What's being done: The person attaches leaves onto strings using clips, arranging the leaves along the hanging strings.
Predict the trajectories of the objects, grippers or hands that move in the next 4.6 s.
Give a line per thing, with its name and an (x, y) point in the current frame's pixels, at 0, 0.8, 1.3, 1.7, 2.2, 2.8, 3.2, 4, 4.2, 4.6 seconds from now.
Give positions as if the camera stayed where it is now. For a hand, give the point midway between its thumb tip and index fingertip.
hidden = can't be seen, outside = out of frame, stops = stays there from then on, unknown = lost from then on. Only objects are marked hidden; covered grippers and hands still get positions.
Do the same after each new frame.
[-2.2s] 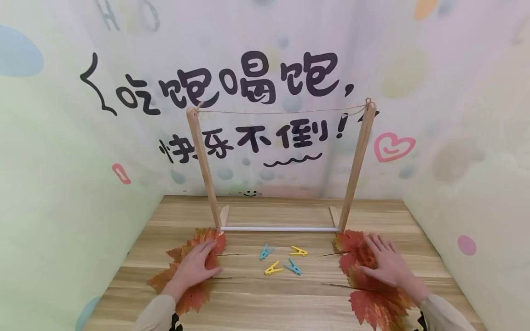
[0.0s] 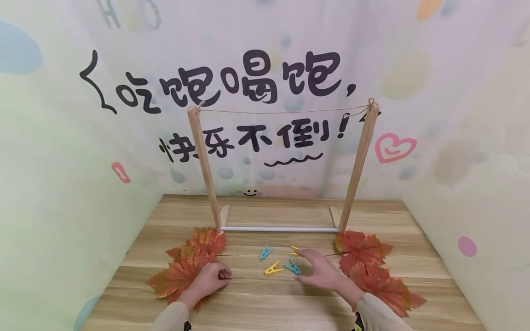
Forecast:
red-orange maple leaf: (178, 281) (177, 282) (178, 284) (183, 282) (184, 276) (189, 270) (197, 259) (218, 234) (224, 227) (229, 217)
yellow clothespin: (273, 268) (273, 268) (273, 268) (273, 268) (273, 269) (273, 267) (276, 263) (281, 249) (282, 247) (284, 229)
left hand: (230, 278) (229, 270) (221, 260) (216, 253) (213, 246) (215, 239) (216, 226) (226, 202) (228, 198) (230, 188)
right hand: (294, 263) (282, 269) (277, 267) (275, 266) (276, 266) (277, 265) (280, 260) (286, 248) (286, 246) (288, 229)

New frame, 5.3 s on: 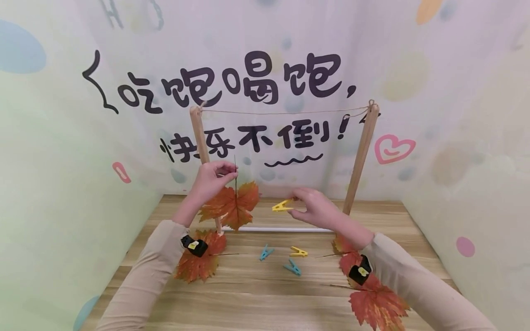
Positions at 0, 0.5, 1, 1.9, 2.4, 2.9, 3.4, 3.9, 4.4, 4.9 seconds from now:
red-orange maple leaf: (234, 202) (234, 193) (236, 180) (239, 170) (238, 169) (239, 167) (239, 168) (239, 166) (239, 165) (234, 168)
yellow clothespin: (282, 206) (275, 183) (266, 160) (248, 119) (247, 111) (239, 106) (238, 104) (236, 107) (235, 108) (236, 113)
left hand: (236, 172) (235, 160) (231, 141) (233, 127) (232, 125) (232, 125) (232, 126) stops
right hand: (287, 206) (280, 181) (272, 158) (254, 119) (253, 110) (244, 103) (241, 102) (239, 105) (239, 104) (243, 115)

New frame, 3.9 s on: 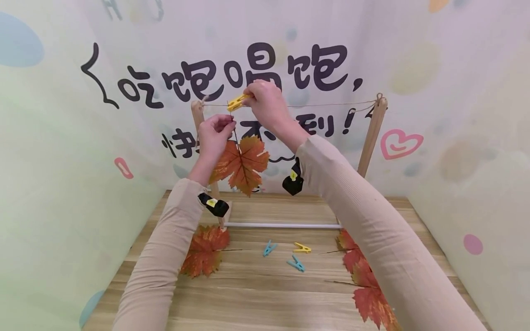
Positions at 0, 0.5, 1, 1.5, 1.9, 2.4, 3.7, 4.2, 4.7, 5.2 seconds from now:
left hand: (234, 120) (234, 121) (231, 123) (224, 124) (225, 131) (230, 156) (230, 225) (231, 241) (236, 250) (239, 252)
right hand: (242, 100) (242, 98) (246, 110) (252, 136) (258, 166) (274, 193) (295, 239) (297, 248) (299, 254) (297, 258)

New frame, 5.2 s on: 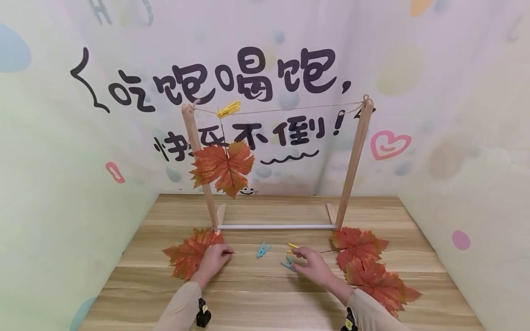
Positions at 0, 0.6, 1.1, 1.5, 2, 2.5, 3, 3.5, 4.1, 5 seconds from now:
red-orange maple leaf: (193, 253) (190, 258) (195, 268) (206, 270) (225, 271) (227, 271) (231, 267) (235, 253) (242, 228) (248, 192)
blue clothespin: (289, 264) (288, 263) (290, 264) (289, 263) (287, 263) (287, 268) (287, 260) (287, 248) (294, 235) (301, 223)
left hand: (232, 254) (231, 248) (223, 236) (228, 235) (239, 236) (240, 233) (238, 231) (242, 220) (248, 198) (254, 158)
right hand: (290, 258) (287, 258) (285, 261) (284, 260) (279, 265) (280, 270) (280, 260) (281, 249) (291, 235) (299, 222)

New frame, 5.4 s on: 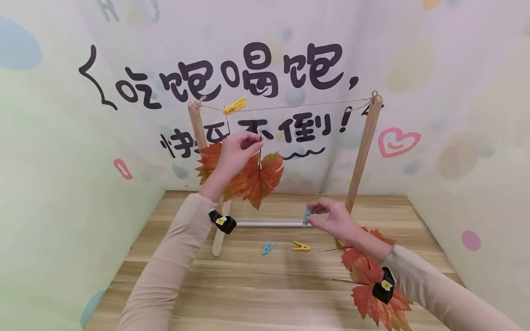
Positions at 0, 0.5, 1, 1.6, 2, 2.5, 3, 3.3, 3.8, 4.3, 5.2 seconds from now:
red-orange maple leaf: (258, 177) (261, 167) (264, 167) (263, 167) (264, 166) (263, 164) (265, 163) (266, 163) (265, 161) (263, 159) (259, 166)
blue clothespin: (307, 216) (307, 212) (303, 189) (294, 147) (289, 125) (281, 108) (271, 102) (270, 101) (266, 104) stops
left hand: (262, 142) (260, 128) (262, 126) (261, 123) (263, 123) (261, 123) (262, 122) (262, 121) (262, 122) (262, 121) (259, 125)
right hand: (306, 215) (305, 210) (303, 186) (299, 145) (295, 122) (287, 103) (279, 97) (276, 95) (272, 97) (271, 97) (281, 105)

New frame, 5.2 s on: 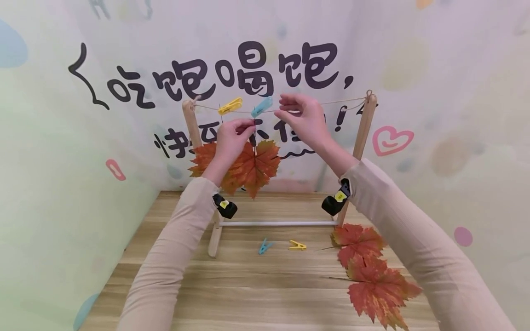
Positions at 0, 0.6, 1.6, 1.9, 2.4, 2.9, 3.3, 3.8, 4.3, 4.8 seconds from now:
red maple leaf: (378, 289) (378, 289) (378, 289) (378, 289) (378, 289) (378, 289) (385, 274) (382, 280) (377, 283) (375, 279)
left hand: (254, 125) (260, 138) (263, 200) (260, 210) (262, 221) (263, 229) (264, 233) stops
right hand: (276, 105) (296, 137) (329, 216) (335, 234) (335, 258) (333, 267) (334, 273) (334, 267) (335, 256) (336, 247)

